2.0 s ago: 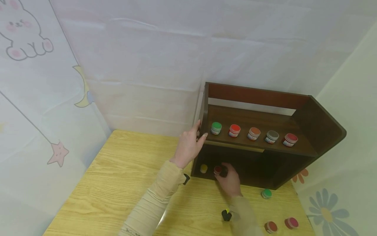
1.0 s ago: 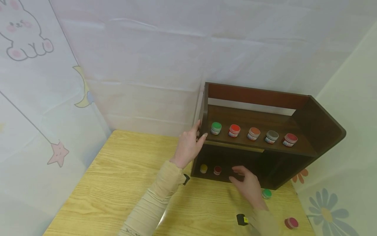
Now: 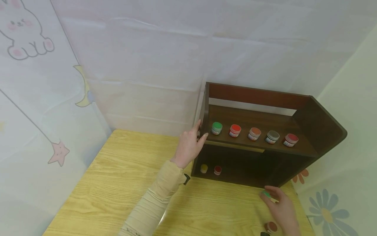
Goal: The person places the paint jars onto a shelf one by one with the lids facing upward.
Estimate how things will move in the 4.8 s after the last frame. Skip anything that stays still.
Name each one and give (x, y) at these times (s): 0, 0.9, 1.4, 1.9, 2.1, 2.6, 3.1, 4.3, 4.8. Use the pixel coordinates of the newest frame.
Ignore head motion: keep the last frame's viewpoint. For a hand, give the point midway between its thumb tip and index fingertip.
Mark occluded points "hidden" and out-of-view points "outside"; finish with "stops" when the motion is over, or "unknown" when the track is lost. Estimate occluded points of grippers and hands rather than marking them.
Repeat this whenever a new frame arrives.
dark red paint jar: (271, 227) (271, 227) (270, 222) (270, 218) (269, 214) (261, 199) (255, 190) (246, 175) (244, 171)
right hand: (267, 190) (270, 215) unknown

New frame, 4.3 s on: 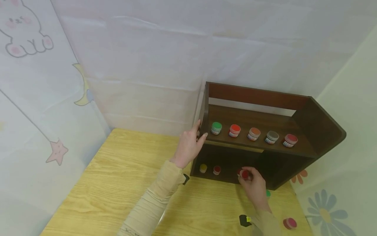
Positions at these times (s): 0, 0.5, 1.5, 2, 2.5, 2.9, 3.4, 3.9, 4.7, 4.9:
dark red paint jar: (245, 175) (243, 171) (240, 166) (237, 166) (233, 168) (232, 171) stops
right hand: (245, 174) (243, 170) (241, 165) (239, 166) (236, 168) (235, 170) (233, 173) (236, 171) (239, 164) (241, 161)

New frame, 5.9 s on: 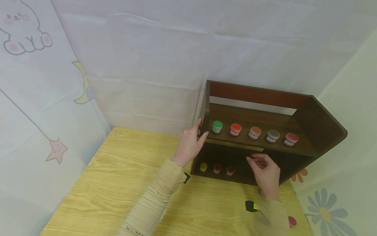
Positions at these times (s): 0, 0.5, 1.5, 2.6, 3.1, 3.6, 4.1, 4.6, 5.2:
green paint jar: (265, 193) (265, 193) (265, 193) hidden hidden (266, 192) (266, 192) (265, 187) (264, 181)
right hand: (254, 157) (272, 161) (274, 179) unknown

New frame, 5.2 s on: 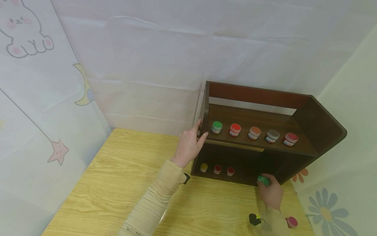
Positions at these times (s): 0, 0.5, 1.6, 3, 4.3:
green paint jar: (264, 181) (261, 177) (255, 169) (246, 171) (244, 174)
right hand: (266, 179) (263, 174) (258, 166) (250, 171) (248, 175)

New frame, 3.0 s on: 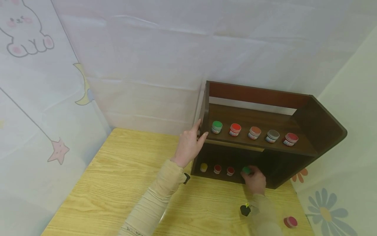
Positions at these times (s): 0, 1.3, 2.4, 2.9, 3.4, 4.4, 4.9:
right hand: (250, 171) (248, 175) (263, 170) (273, 168) (286, 171) (295, 194) (294, 208)

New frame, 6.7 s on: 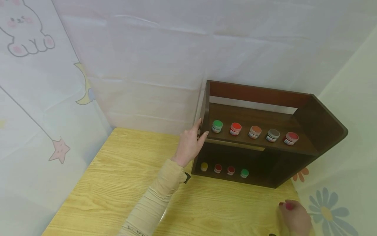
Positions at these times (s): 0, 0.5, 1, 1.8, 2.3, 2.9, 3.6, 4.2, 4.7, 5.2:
magenta paint jar: (287, 206) (277, 197) (271, 190) (270, 183) (270, 179) (270, 175) (271, 170) (271, 169) (266, 171) (262, 174)
right hand: (290, 205) (278, 195) (273, 190) (273, 183) (270, 178) (273, 174) (274, 169) (275, 166) (268, 171) (263, 174)

